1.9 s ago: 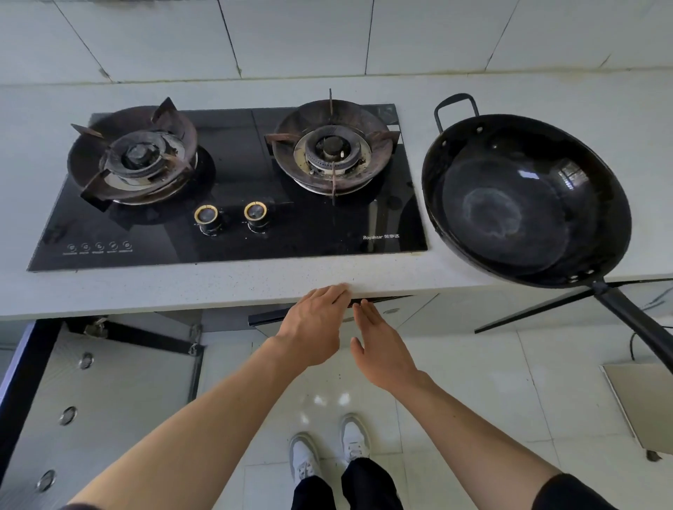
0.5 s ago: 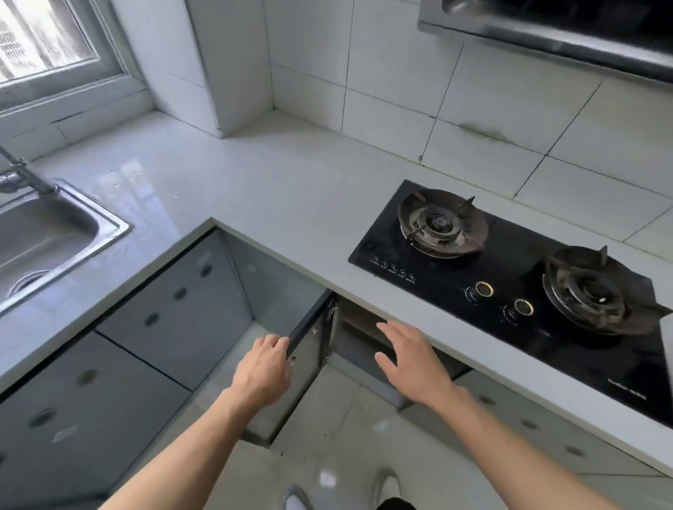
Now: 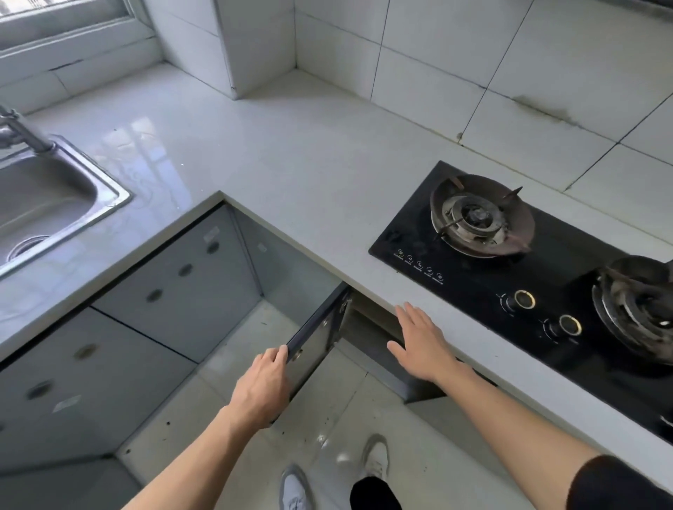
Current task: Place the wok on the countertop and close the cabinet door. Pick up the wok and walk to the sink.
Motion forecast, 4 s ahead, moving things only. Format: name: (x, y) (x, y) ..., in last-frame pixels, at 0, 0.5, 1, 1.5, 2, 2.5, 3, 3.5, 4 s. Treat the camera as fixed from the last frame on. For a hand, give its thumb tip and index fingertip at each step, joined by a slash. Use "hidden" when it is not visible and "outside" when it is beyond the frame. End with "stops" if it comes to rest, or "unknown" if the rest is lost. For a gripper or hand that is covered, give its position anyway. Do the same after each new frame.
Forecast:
grey cabinet door with black edge: (308, 349) (323, 375) (388, 358) (386, 364) (375, 351) (362, 344) (357, 344) (366, 342) (379, 350)
left hand: (277, 376)/(285, 358) (311, 389)/(316, 388) (389, 396)/(417, 357) (419, 390)/(427, 351) (415, 389)/(432, 345) (429, 394)/(434, 343) (435, 398)/(440, 345) (440, 395)/(442, 348) (602, 452)/(596, 410)
right hand: (388, 340)/(400, 302) (399, 338)/(405, 304) (472, 359)/(467, 332) (485, 369)/(479, 345) (492, 367)/(482, 341) (492, 370)/(485, 341) (502, 372)/(493, 345) (565, 413)/(562, 379) outside

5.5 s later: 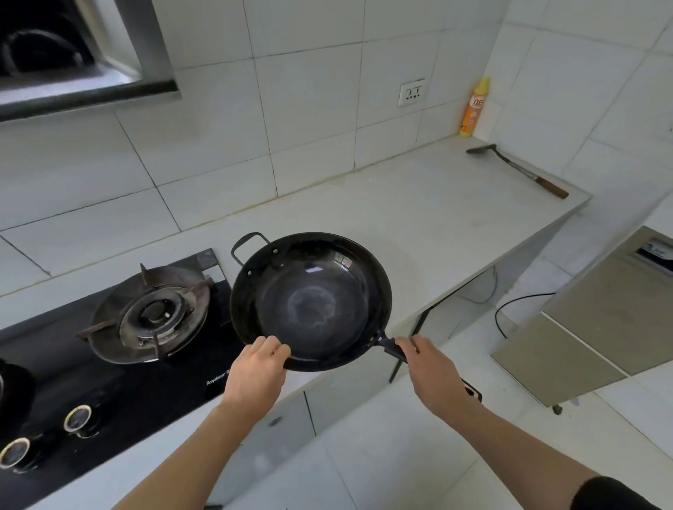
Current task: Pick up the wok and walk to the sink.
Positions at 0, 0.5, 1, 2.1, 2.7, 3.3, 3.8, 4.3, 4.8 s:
black wok with long handle: (311, 301) (313, 303) (311, 291) outside hidden hidden hidden hidden hidden
left hand: (270, 385)/(279, 374) (262, 375)/(272, 372) (260, 368)/(274, 359) outside unknown
right hand: (420, 377)/(400, 344) (417, 367)/(399, 346) (418, 353)/(402, 335) (196, 421)/(136, 425) outside unknown

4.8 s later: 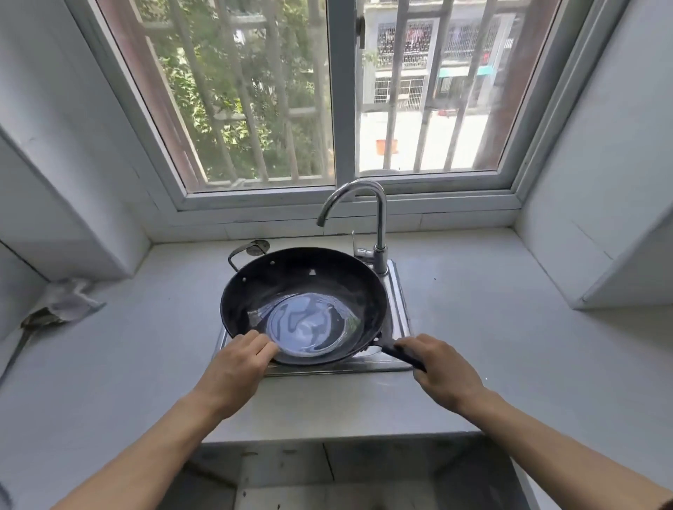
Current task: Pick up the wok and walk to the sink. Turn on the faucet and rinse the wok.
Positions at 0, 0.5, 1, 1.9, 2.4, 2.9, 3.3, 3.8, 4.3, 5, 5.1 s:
left hand: (256, 366)/(268, 364) (250, 346)/(261, 341) (252, 348)/(262, 348) (256, 360)/(266, 358) (284, 351)/(269, 350) (295, 315)/(283, 320) (303, 292)/(295, 292) (295, 285)/(289, 284) (291, 286)/(285, 284) (283, 298)/(277, 296) (281, 303)/(275, 301)
right hand: (416, 368)/(393, 346) (396, 340)/(370, 323) (391, 344)/(368, 326) (387, 360)/(376, 343) (386, 360)/(379, 345) (364, 306)/(366, 301) (350, 251)/(356, 233) (343, 249)/(351, 238) (345, 249)/(348, 232) (343, 259)/(347, 240) (345, 267)/(347, 253)

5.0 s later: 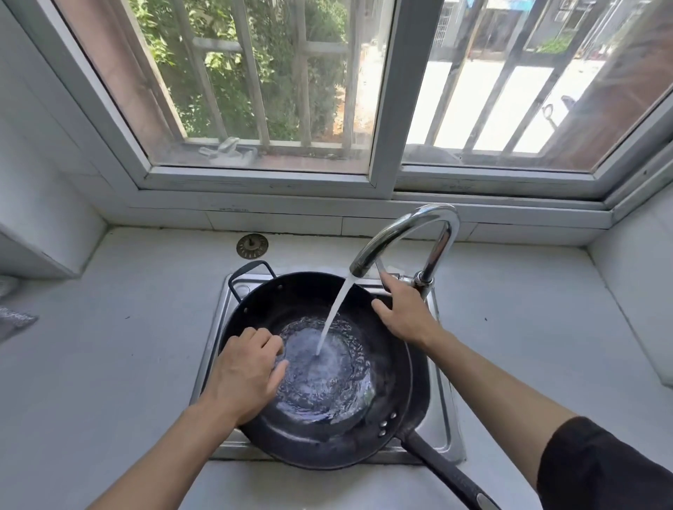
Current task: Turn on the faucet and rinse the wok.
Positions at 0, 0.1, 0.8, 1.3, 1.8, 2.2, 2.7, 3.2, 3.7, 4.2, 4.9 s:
black wok with long handle: (316, 369) (316, 369) (307, 375) (309, 370) (311, 370) (312, 377) (308, 384) (314, 397) (318, 399) stops
left hand: (287, 363)/(278, 358) (283, 372)/(275, 366) (269, 456)/(247, 442) (254, 457)/(244, 454) (257, 452)/(252, 454) (257, 450)/(256, 456) (253, 441)/(254, 440) (272, 420)/(269, 420) (296, 399)/(291, 396) (291, 403)/(290, 374) (300, 419)/(295, 379)
right hand: (374, 301)/(380, 268) (378, 314)/(380, 287) (399, 441)/(415, 404) (442, 486)/(429, 455) (445, 482)/(433, 462) (452, 487)/(439, 470) (452, 492)/(434, 473) (456, 497)/(435, 479) (452, 476)/(444, 460) (451, 486)/(451, 474) (459, 488)/(457, 479)

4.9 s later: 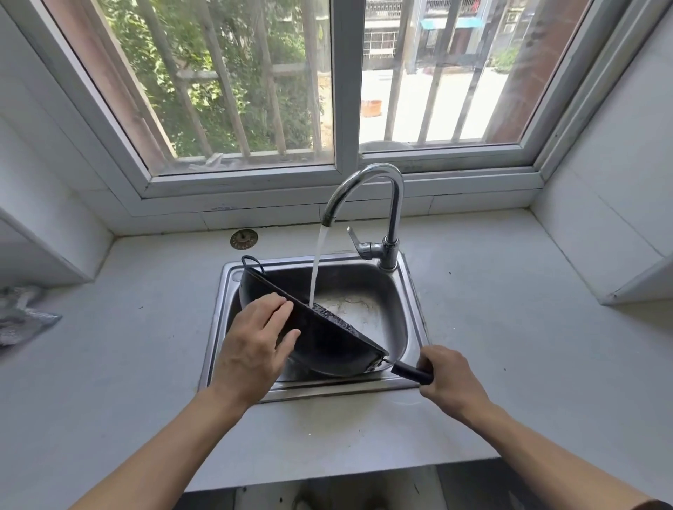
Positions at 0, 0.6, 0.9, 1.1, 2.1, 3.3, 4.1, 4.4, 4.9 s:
black wok with long handle: (310, 328) (323, 317) (325, 314) (328, 313) (340, 302) (321, 293) (324, 293) (321, 299) (324, 312)
left hand: (293, 330)/(287, 305) (319, 306)/(307, 276) (323, 298)/(310, 271) (322, 295)/(309, 268) (326, 264)/(325, 243) (294, 252)/(292, 230) (298, 250)/(297, 230) (294, 260)/(295, 237) (300, 287)/(300, 256)
right hand: (432, 388)/(427, 378) (440, 366)/(437, 358) (442, 363)/(439, 353) (458, 378)/(445, 359) (452, 326)/(444, 316) (425, 280)/(417, 277) (429, 286)/(420, 279) (430, 299)/(420, 295) (443, 334)/(429, 328)

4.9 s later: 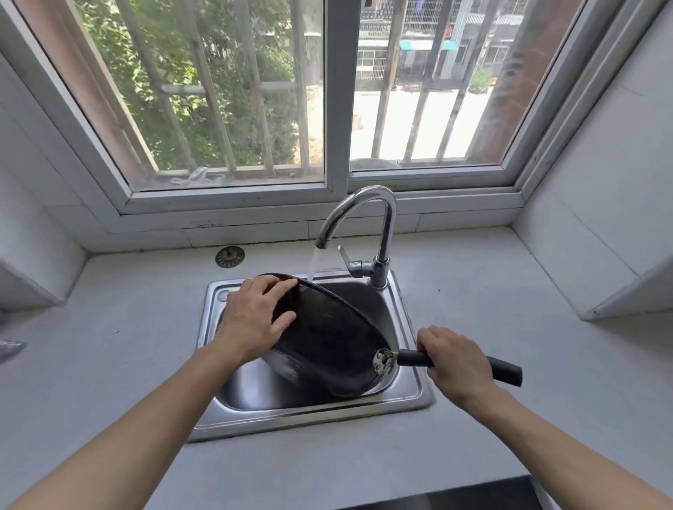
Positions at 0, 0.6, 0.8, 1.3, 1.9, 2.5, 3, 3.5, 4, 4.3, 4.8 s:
black wok with long handle: (319, 336) (320, 358) (321, 358) (315, 356) (309, 354) (305, 348) (304, 344) (304, 347) (304, 348) (306, 353) (309, 359)
left hand: (293, 312)/(293, 279) (271, 346)/(272, 340) (276, 342)/(276, 339) (329, 357)/(326, 357) (318, 377)/(323, 377) (311, 405)/(310, 393) (313, 388)/(312, 386) (313, 397)/(313, 391) (315, 377)/(320, 376) (313, 380)/(318, 379) (295, 393)/(298, 387)
right hand: (439, 358)/(425, 351) (460, 401)/(434, 384) (461, 403)/(433, 383) (441, 379)/(413, 365) (384, 354)/(398, 343) (336, 280)/(337, 251) (335, 279)/(335, 250) (352, 272)/(350, 247) (357, 306)/(355, 270) (389, 350)/(398, 332) (458, 394)/(428, 372)

